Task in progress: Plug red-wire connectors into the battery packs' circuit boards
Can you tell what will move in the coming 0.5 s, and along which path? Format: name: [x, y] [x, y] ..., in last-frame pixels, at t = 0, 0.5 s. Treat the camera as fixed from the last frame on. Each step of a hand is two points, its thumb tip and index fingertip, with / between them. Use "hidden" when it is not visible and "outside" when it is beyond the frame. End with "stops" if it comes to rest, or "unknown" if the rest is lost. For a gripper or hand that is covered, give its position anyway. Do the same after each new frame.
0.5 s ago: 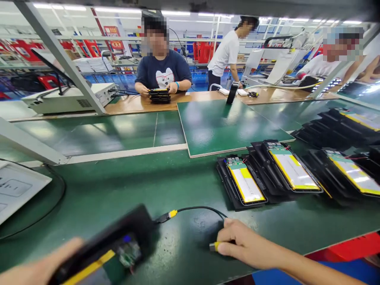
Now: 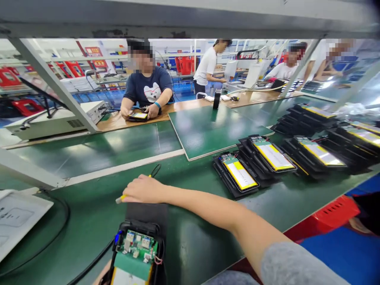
black test cable with yellow plugs: [104, 252] [161, 178]
right hand: [127, 200]/[133, 196] [210, 196]/[204, 194]

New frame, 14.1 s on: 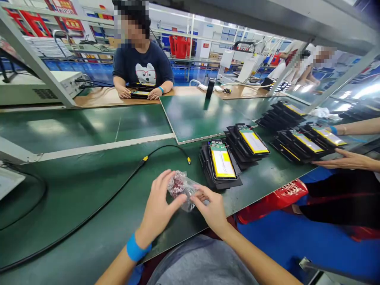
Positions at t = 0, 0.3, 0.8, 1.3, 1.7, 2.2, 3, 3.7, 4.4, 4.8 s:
clear plastic bag of red-wire connectors: [181, 188] [178, 187] [176, 186] [178, 186] [183, 189] [181, 186] [170, 176] [153, 171] stops
left hand: [182, 191]/[176, 173] [179, 191]/[183, 180] [174, 202]/[179, 185] [183, 217]/[190, 209] [175, 202]/[173, 180] [171, 194]/[174, 178] [157, 180]/[159, 166] [175, 186]/[178, 180] [179, 182]/[181, 181] [205, 191]/[206, 189]
right hand: [192, 196]/[189, 189] [196, 198]/[194, 179] [188, 199]/[181, 192] [191, 197]/[186, 190] [186, 204]/[188, 199] [189, 196]/[190, 201] [184, 182]/[181, 185] [183, 188]/[183, 188] [190, 189]/[188, 177] [208, 185]/[204, 185]

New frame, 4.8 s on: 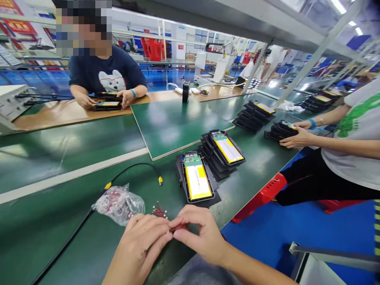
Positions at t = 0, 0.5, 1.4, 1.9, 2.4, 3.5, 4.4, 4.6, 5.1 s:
black battery pack with yellow-edged cell and blue LED: [197, 178] [197, 178] [197, 178] [197, 179] [191, 192] stops
red wire with white connector: [175, 228] [210, 179] [208, 167] [206, 163] [201, 171] [187, 172] [186, 173] [186, 173] [193, 172]
left hand: [171, 237]/[173, 233] [204, 193]/[204, 186] [183, 178]/[173, 167] [186, 179]/[178, 171] [179, 195]/[171, 185] [187, 198]/[172, 180] stops
right hand: [171, 234]/[167, 232] [208, 183]/[210, 187] [209, 166]/[208, 171] [207, 162]/[209, 168] [200, 171]/[201, 178] [187, 171]/[191, 175] [193, 174]/[193, 179] [193, 175]/[192, 181] [197, 183]/[195, 176]

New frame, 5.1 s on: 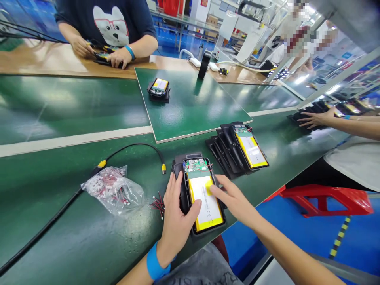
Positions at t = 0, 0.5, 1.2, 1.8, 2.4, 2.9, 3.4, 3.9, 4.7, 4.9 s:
black battery pack with yellow-edged cell and blue LED: [204, 196] [209, 201] [253, 230] [276, 207] [261, 165] [265, 176] stops
red wire with white connector: [208, 169] [219, 180] hidden hidden hidden hidden hidden hidden hidden hidden
red wire with white connector: hidden hidden hidden hidden hidden hidden [156, 212] [180, 214] [212, 207] [218, 211]
left hand: [195, 197]/[180, 173] [201, 206]/[188, 180] [205, 225]/[202, 192] [202, 219]/[200, 191] [159, 218]/[153, 197] [162, 206]/[161, 206] [155, 207]/[156, 208] [177, 217]/[173, 198] [208, 207]/[205, 205] [216, 215]/[217, 219]
right hand: [212, 184]/[207, 174] [218, 199]/[218, 173] [258, 228]/[246, 209] [278, 203]/[270, 195] [257, 160]/[256, 157] [275, 182]/[279, 174] [191, 221]/[181, 218] [193, 210]/[191, 211] [216, 210]/[211, 209] [222, 214]/[220, 215]

